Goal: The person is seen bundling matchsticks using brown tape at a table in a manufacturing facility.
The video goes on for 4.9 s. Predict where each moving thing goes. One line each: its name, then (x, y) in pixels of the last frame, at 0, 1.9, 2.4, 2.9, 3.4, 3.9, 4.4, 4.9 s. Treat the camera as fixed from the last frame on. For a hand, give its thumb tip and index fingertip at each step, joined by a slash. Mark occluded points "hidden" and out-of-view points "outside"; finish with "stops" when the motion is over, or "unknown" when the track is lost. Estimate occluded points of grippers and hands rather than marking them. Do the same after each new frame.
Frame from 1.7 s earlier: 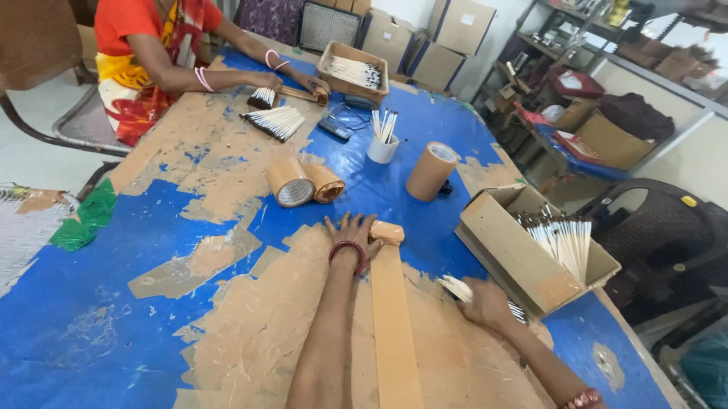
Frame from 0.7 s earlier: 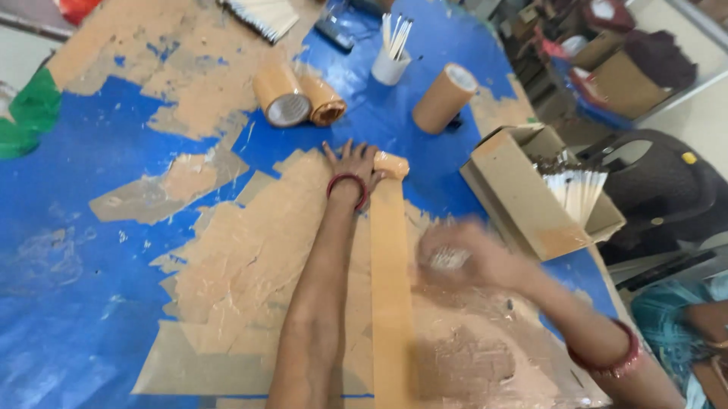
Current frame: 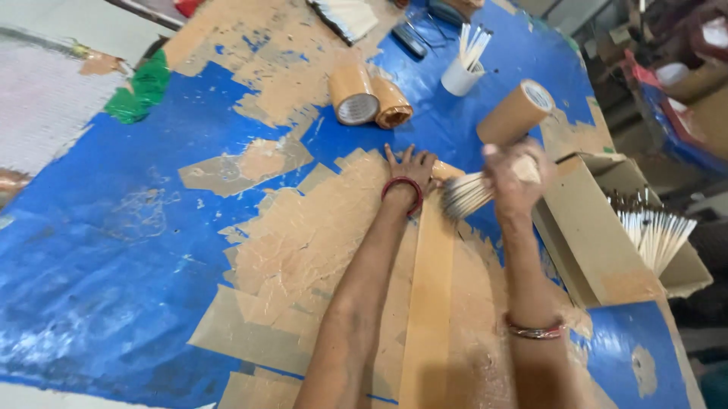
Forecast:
bundle of dark-tipped wooden sticks: (489, 186) hidden hidden (449, 383) (444, 320) (455, 182) (435, 214) outside

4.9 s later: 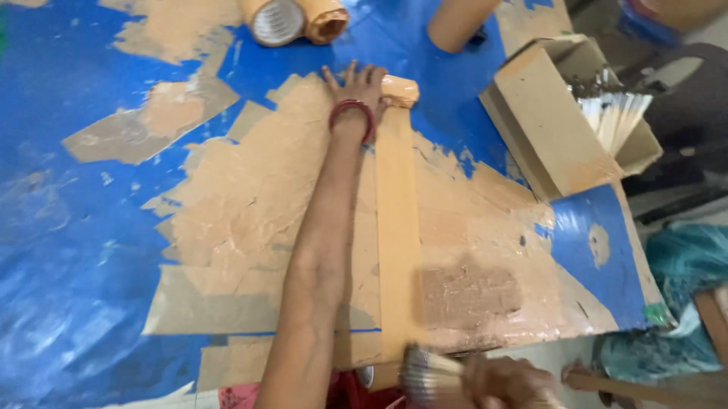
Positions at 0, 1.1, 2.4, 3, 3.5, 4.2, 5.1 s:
bundle of dark-tipped wooden sticks: (461, 381) (435, 85) (405, 273) (411, 102) (428, 281) (435, 317) (372, 191)
left hand: (386, 99)/(381, 69) (387, 85)/(385, 51) (388, 76)/(385, 39) (377, 96)/(371, 65) (372, 98)/(364, 67) (369, 96)/(361, 66) (367, 104)/(357, 74)
right hand: (499, 390)/(501, 395) (418, 61)/(433, 74) (476, 247)/(461, 244) (396, 70)/(412, 74) (434, 265)/(438, 273) (434, 312)/(426, 314) (356, 191)/(367, 175)

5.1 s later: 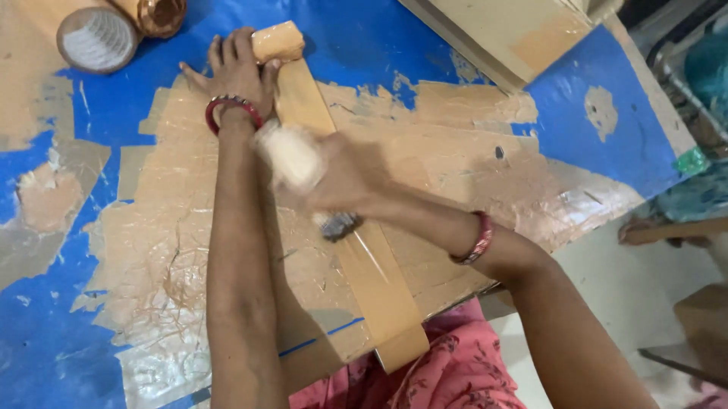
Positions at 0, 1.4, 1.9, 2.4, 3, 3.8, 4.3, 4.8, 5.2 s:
bundle of dark-tipped wooden sticks: (307, 180) (469, 329) (373, 117) (313, 94) (307, 26) (399, 298) (392, 217) (301, 118) (299, 44)
left hand: (278, 67)/(251, 34) (276, 59)/(252, 24) (276, 55)/(253, 20) (276, 51)/(253, 15) (280, 55)/(259, 18) (280, 45)/(256, 4) (281, 33)/outside (276, 39)/outside (287, 35)/outside
right hand: (287, 189)/(295, 163) (474, 368)/(467, 356) (333, 110)/(354, 106) (302, 53)/(321, 41) (283, 4)/outside (395, 238)/(417, 244) (381, 258)/(407, 268) (273, 80)/(303, 88) outside/(290, 14)

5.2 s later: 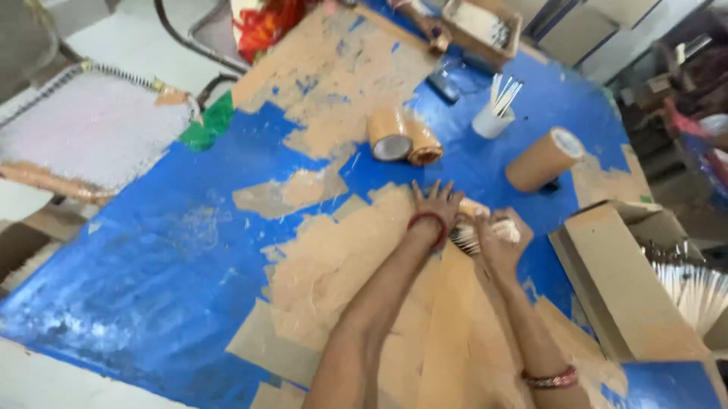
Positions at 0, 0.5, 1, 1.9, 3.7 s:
bundle of dark-tipped wooden sticks: (483, 234) (509, 352) (501, 306) (488, 230) outside
left hand: (457, 218)/(453, 192) (452, 220)/(451, 196) (454, 221)/(452, 198) (456, 217)/(454, 191) (445, 231)/(446, 204)
right hand: (479, 204)/(488, 218) (507, 344)/(524, 343) unknown

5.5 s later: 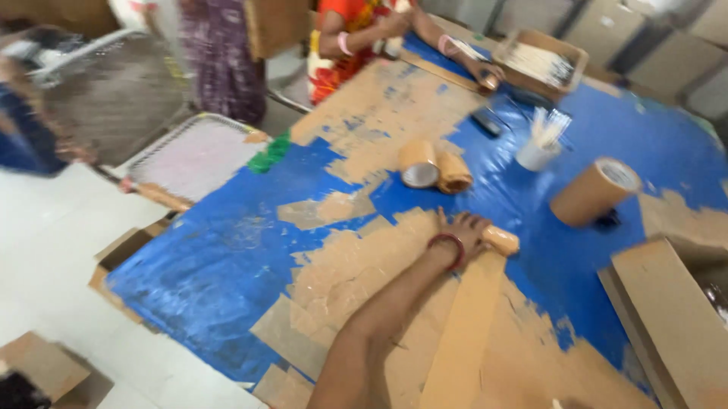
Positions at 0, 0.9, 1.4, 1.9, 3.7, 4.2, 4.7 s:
left hand: (492, 252)/(492, 224) (500, 251)/(499, 225) (471, 243)/(465, 220) (467, 237)/(460, 213) (503, 264)/(502, 241) (471, 249)/(465, 222) (476, 239)/(471, 214)

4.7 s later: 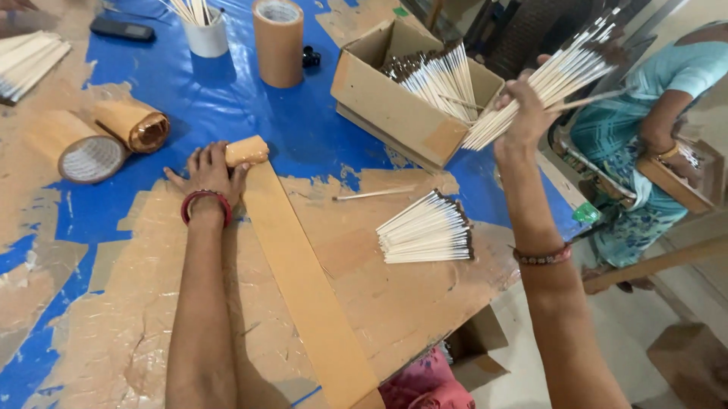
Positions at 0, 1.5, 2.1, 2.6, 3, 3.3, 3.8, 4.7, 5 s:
bundle of dark-tipped wooden sticks: (540, 89) (346, 167) (424, 266) (308, 158) (262, 171) (243, 154) (239, 114) (297, 239) (394, 322)
left hand: (247, 166)/(223, 144) (244, 162)/(223, 139) (252, 164)/(231, 142) (260, 165)/(239, 140) (253, 166)/(238, 141) (250, 163)/(236, 140) (250, 165)/(233, 141) (246, 163)/(224, 141) (246, 166)/(225, 144)
right hand: (515, 86)/(540, 63) (358, 196)/(347, 180) (378, 304)/(386, 294) (346, 147)/(333, 136) (251, 172)/(256, 136) (197, 108)/(230, 124) (187, 74)/(210, 64) (279, 228)/(294, 234) (416, 333)/(401, 319)

